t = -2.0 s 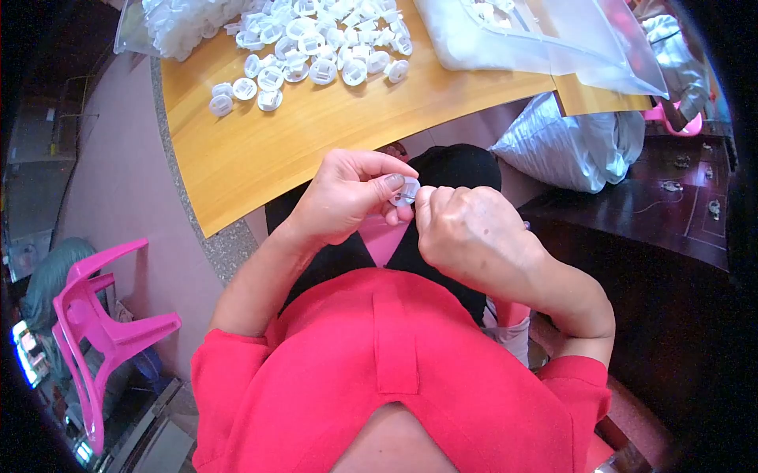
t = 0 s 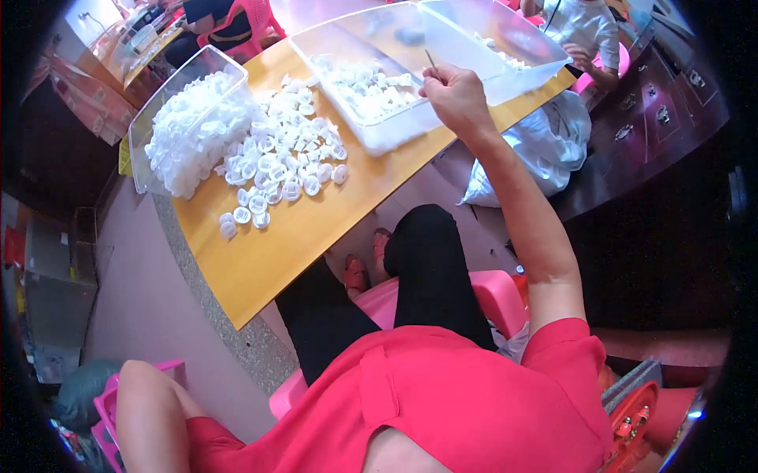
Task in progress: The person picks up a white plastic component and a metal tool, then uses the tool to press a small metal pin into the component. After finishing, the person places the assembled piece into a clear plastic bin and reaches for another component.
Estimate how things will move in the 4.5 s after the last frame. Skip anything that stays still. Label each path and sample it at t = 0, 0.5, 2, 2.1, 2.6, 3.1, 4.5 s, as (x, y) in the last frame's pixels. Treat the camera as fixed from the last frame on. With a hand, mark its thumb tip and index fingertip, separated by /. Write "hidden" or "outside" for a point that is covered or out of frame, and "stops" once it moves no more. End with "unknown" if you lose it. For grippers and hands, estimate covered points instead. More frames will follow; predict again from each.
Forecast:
thin metal tool: (431, 61) (462, 82) (340, 225) (329, 222) (339, 208) (324, 227) (325, 229)
round white plastic component: (257, 205) (257, 205) (280, 228) (308, 242) (318, 228) (300, 223) (310, 228)
right hand: (429, 79)/(424, 78) (456, 93)/(451, 97) (342, 245)/(331, 230) (327, 241)/(316, 225) (327, 226)/(321, 224) (350, 244)/(327, 224) (353, 241)/(328, 225)

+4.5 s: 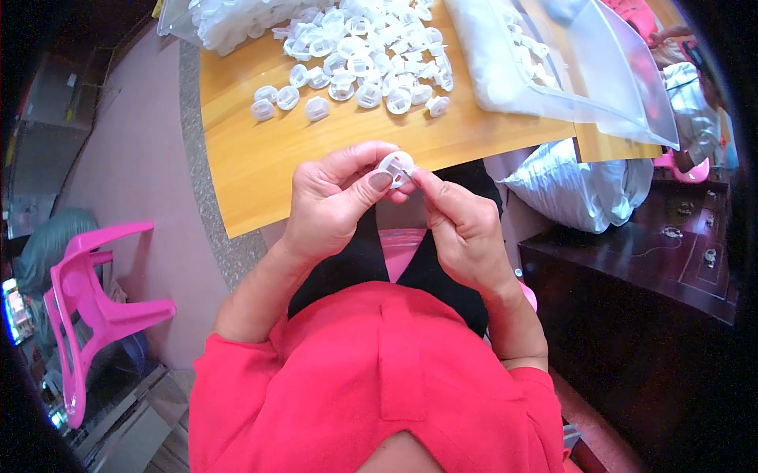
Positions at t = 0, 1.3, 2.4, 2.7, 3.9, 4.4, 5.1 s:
thin metal tool: (406, 173) (421, 166) (425, 174) stops
left hand: (387, 178)/(399, 150) (391, 157)/(405, 143) (388, 171)/(409, 147) (397, 180)/(409, 146) (398, 175)/(404, 139) (403, 178)/(404, 142) (404, 182)/(405, 144)
right hand: (433, 205)/(415, 171) (453, 201)/(432, 162) (452, 215)/(445, 176) (451, 212)/(445, 182) (441, 210)/(431, 176) (436, 208)/(430, 175) (433, 213)/(432, 174)

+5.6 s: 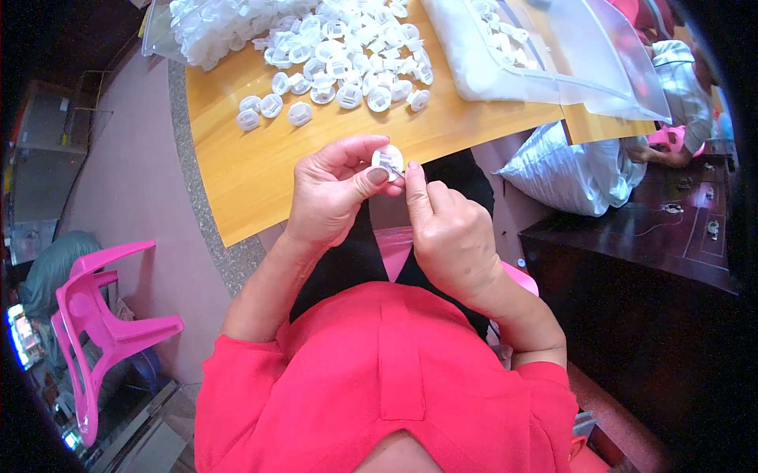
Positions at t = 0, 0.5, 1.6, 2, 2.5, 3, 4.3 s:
thin metal tool: (399, 173) (400, 195) (404, 196) (407, 202) (422, 185) (410, 185) (408, 181)
round white plastic component: (387, 163) (393, 188) (396, 188) (399, 195) (392, 178) (395, 179) (384, 169)
left hand: (383, 171)/(386, 141) (398, 186)/(402, 170) (385, 173)/(405, 171) (397, 183)/(410, 181) (378, 166)/(399, 157) (380, 168)/(400, 158) (368, 157)/(388, 152)
right hand: (419, 209)/(417, 170) (435, 213)/(428, 185) (446, 221)/(426, 183) (445, 226)/(433, 192) (463, 215)/(443, 181) (452, 215)/(431, 180) (447, 215)/(429, 182)

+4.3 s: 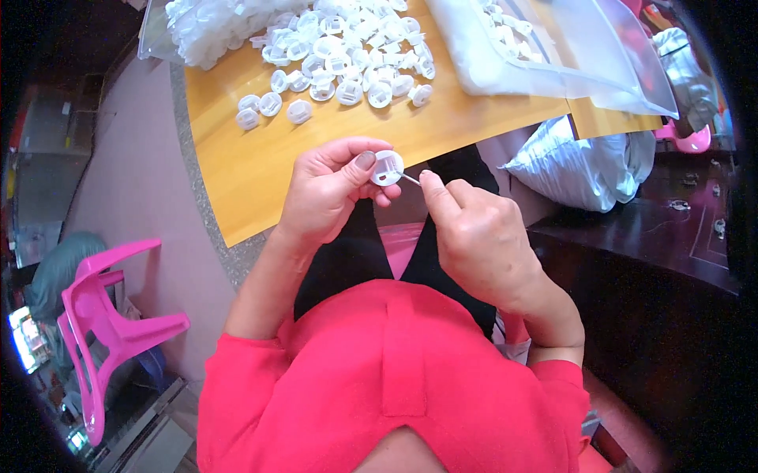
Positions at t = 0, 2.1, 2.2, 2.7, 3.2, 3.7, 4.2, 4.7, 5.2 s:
thin metal tool: (411, 180) (401, 201) (390, 177) (410, 147) (417, 177) (418, 179) (418, 169) stops
round white plastic component: (248, 119) (259, 133) (303, 145) (410, 179) (390, 165) (398, 169) (402, 168) (411, 164) (414, 169)
left hand: (370, 156)/(389, 150) (265, 128)/(264, 120) (307, 139)/(308, 128) (397, 169)/(402, 146) (383, 178)/(396, 139) (394, 184)/(406, 147) (400, 185)/(408, 148) (387, 159)/(405, 139) (390, 165)/(408, 144)
right hand: (451, 214)/(433, 180) (422, 217)/(412, 202) (395, 197)/(387, 171) (428, 174)/(420, 161) (441, 209)/(426, 177) (442, 212)/(425, 174) (443, 207)/(426, 173) (460, 206)/(437, 164) (456, 209)/(436, 163)

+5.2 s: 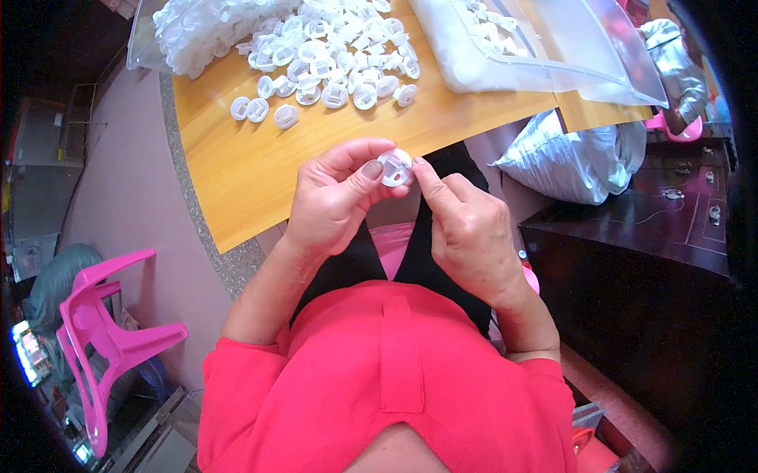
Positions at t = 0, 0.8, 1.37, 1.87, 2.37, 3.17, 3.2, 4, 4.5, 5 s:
thin metal tool: (409, 167) (406, 184) (410, 174) (401, 183) (405, 179) (403, 173) (405, 173) (406, 185) (407, 174) (408, 175)
round white plastic component: (394, 168) (396, 185) (396, 175) (391, 183) (393, 175) (391, 173) (391, 171) (395, 184) (392, 162) (396, 166)
left hand: (375, 165)/(392, 144) (387, 181)/(398, 165) (378, 171)/(396, 155) (376, 178)/(390, 164) (374, 168)/(391, 152) (381, 171)/(392, 154) (380, 169)/(391, 153) (385, 181)/(396, 165) (379, 164)/(390, 138) (385, 166)/(395, 144)
right hand: (443, 206)/(420, 162) (434, 214)/(424, 178) (443, 214)/(429, 174) (430, 216)/(423, 179) (424, 210)/(432, 196) (427, 208)/(430, 192) (431, 209)/(430, 188) (439, 213)/(438, 203) (427, 204)/(417, 181) (423, 211)/(416, 176)

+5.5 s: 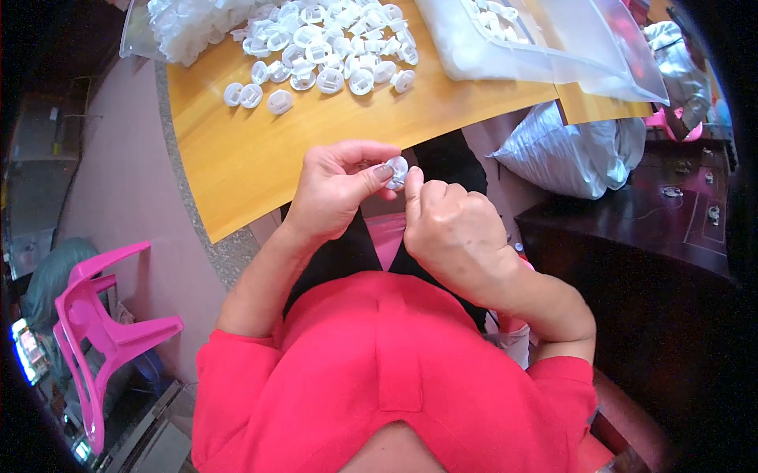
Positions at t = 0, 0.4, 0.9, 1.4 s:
thin metal tool: (402, 183) (412, 199) (416, 181) (408, 190)
round white plastic component: (396, 173) (410, 194) (396, 171) (398, 182)
left hand: (391, 167)/(398, 152) (413, 187)/(419, 179) (384, 160)/(404, 150) (392, 168)/(408, 162)
right hand: (433, 205)/(426, 172) (438, 222)/(443, 209) (459, 209)/(437, 169) (448, 213)/(432, 175)

